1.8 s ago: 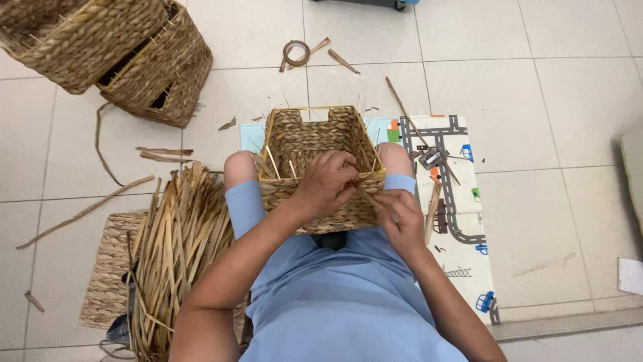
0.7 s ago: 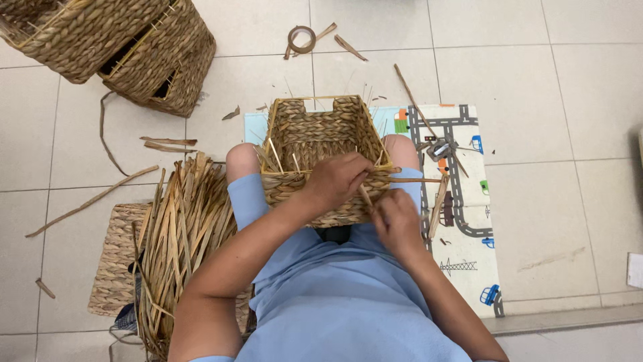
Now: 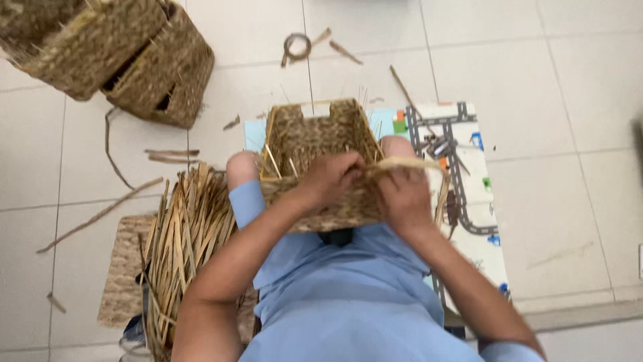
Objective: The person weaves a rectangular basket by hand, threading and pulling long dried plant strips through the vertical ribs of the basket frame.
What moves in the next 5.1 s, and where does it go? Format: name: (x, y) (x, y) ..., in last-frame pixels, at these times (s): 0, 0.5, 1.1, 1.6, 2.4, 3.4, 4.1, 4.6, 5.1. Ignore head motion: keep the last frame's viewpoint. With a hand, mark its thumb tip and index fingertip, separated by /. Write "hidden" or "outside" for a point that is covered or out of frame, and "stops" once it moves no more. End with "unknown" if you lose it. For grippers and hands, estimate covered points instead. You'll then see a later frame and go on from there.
rectangular woven basket in progress: (321, 165) (319, 164) (319, 165) (317, 166) (314, 166) (308, 171) (314, 170) (304, 173) (306, 174)
short brown dried strip: (393, 194) (378, 210) (387, 214) (375, 175) (404, 167) (389, 179) (391, 172) (385, 180) (391, 185)
wide pale dried strip: (412, 163) (411, 175) (378, 178) hidden hidden (381, 209) (368, 207) stops
long dried plant strip: hidden hidden hidden hidden hidden hidden hidden (190, 209) (312, 211)
left hand: (360, 173)/(360, 167) (354, 175)/(358, 171) (361, 168)/(355, 168) (366, 168)/(369, 165) (366, 174)/(369, 169) (364, 175)/(360, 169) (190, 240)/(183, 243) (198, 220)/(199, 218) (244, 205)/(247, 199)
right hand: (373, 185)/(372, 171) (366, 196)/(367, 188) (384, 184)/(390, 183) (376, 179)/(380, 176) (391, 184)/(392, 177) (398, 174)/(408, 168) (383, 184)/(388, 186) (378, 192)/(380, 189) (374, 225)/(370, 223)

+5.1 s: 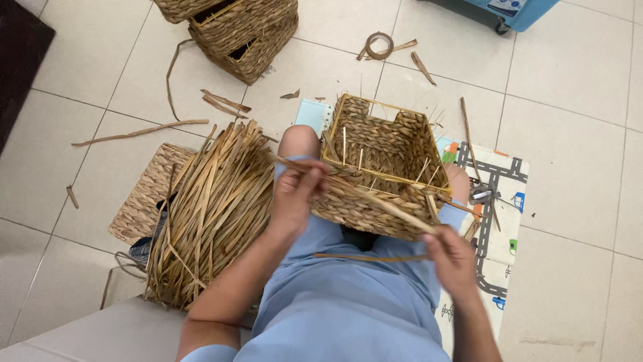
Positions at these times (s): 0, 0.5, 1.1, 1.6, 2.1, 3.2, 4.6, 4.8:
short brown dried strip: (457, 206) (457, 206) (457, 206) (450, 190) (463, 200) hidden hidden hidden
wide pale dried strip: (433, 209) (433, 209) (433, 209) (433, 209) (459, 203) hidden hidden hidden
long dried plant strip: (377, 202) (479, 227) (438, 222) (445, 192) (451, 193) (495, 181) (449, 252) (443, 258)
left hand: (320, 172)/(323, 167) (354, 191)/(354, 184) (434, 219)/(429, 217) (428, 202)/(434, 196) (444, 178)/(446, 173) (442, 187)/(444, 178) (436, 184)/(433, 188) (433, 186)/(430, 191)
right hand: (427, 238)/(423, 234) (551, 256)/(565, 249) (438, 231)/(438, 222) (443, 196)/(443, 184) (447, 209)/(457, 207) (448, 200)/(452, 197) (441, 202)/(448, 193) (440, 206)/(445, 197)

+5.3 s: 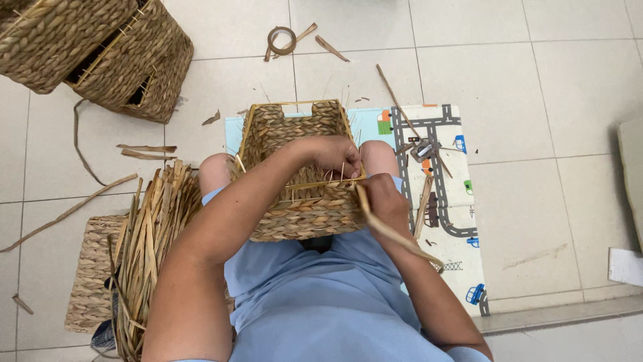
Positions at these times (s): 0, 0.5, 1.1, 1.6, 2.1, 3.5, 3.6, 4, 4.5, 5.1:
long dried plant strip: (390, 231) (398, 221) (406, 213) (408, 212) (403, 205) (363, 168) (363, 168) (372, 170) (446, 155) (514, 171)
left hand: (354, 179)/(351, 180) (349, 175)/(345, 177) (348, 173)/(348, 173) (345, 163)/(347, 165) (345, 170)/(347, 164) (335, 162)/(341, 160) (352, 172)/(355, 170) (363, 170)/(354, 172) (360, 146)/(356, 144) (380, 171)/(379, 168)
right hand: (361, 191)/(364, 182) (362, 191)/(363, 180) (363, 187)/(368, 182) (373, 185)/(373, 183) (365, 188)/(364, 185) (374, 174)/(367, 158) (373, 173)/(368, 162) (373, 173)/(371, 166) (540, 162)/(519, 146) outside/(630, 171)

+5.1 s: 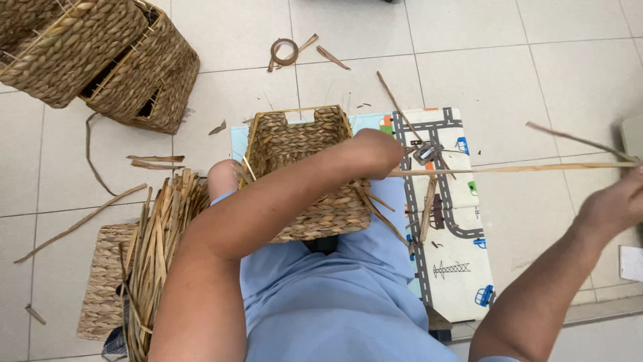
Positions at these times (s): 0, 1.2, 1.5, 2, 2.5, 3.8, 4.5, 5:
rectangular woven basket in progress: (304, 173) (302, 172) (304, 171) (303, 170) (312, 190) (339, 179) stops
long dried plant strip: (512, 169) (398, 178) (386, 180) (404, 164) (373, 190) (369, 203) (361, 206) (297, 170)
left hand: (380, 172)/(378, 169) (371, 168)/(377, 164) (373, 171)/(378, 172) (374, 169)/(374, 167) (283, 219)/(291, 205) (265, 190)/(267, 177) (271, 176)/(271, 169) (275, 170)/(276, 168)
right hand: (642, 171)/(628, 166) (378, 196)/(378, 190) (386, 173)/(389, 168) (396, 178)/(398, 178) (398, 145)/(402, 130) (410, 166)/(423, 153) (282, 200)/(276, 187) (288, 176)/(287, 167)

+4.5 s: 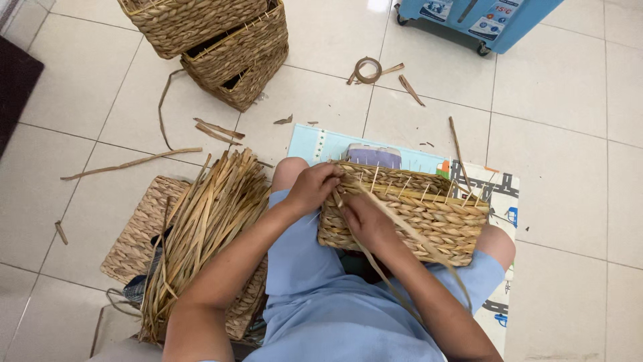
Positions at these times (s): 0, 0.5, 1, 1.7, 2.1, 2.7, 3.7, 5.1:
rectangular woven basket in progress: (404, 213) (402, 208) (401, 207) (405, 207) (403, 207) (403, 205) (405, 205) (397, 202)
long dried plant strip: (417, 236) (367, 183) (436, 238) (398, 185) (404, 194) (376, 192) (443, 220) (398, 190)
left hand: (338, 181)/(340, 174) (343, 176)/(345, 175) (348, 178)/(351, 176) (350, 176)/(355, 173) (352, 175)/(353, 172) (350, 171)/(347, 172) (364, 175)/(365, 172) (373, 189)/(374, 182)
right hand: (345, 206)/(343, 192) (356, 186)/(359, 177) (357, 212)/(365, 204) (368, 182)/(362, 169) (355, 198)/(354, 191) (391, 198)/(396, 194) (380, 193)/(378, 186) (403, 198)/(406, 193)

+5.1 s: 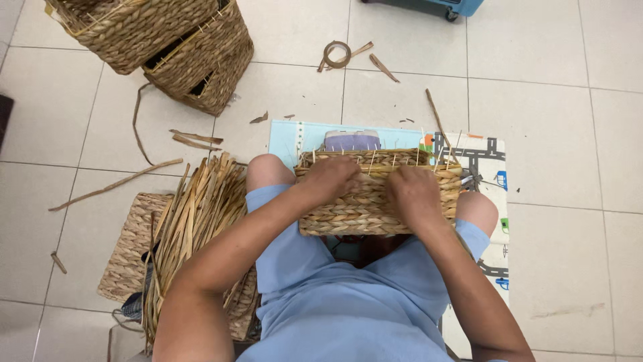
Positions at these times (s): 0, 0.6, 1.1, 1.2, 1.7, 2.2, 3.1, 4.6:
rectangular woven basket in progress: (380, 193) (381, 196) (378, 194) (379, 194) (379, 197) (378, 196) (374, 200) (366, 194)
long dried plant strip: (380, 181) (418, 202) (372, 186) (375, 186) (457, 211) (410, 163) (407, 219) (472, 232)
left hand: (355, 183)/(355, 175) (348, 170)/(352, 161) (353, 169)/(351, 168) (357, 162)/(355, 161) (362, 172)/(363, 171) (360, 171)/(359, 169) (367, 185)/(360, 185) (365, 181)/(367, 180)
right hand: (385, 188)/(387, 183) (359, 185)/(361, 181) (388, 181)/(393, 178) (388, 188)/(394, 185) (392, 174)/(394, 171) (370, 184)/(373, 178) (457, 189)/(461, 189) (413, 183)/(412, 174)

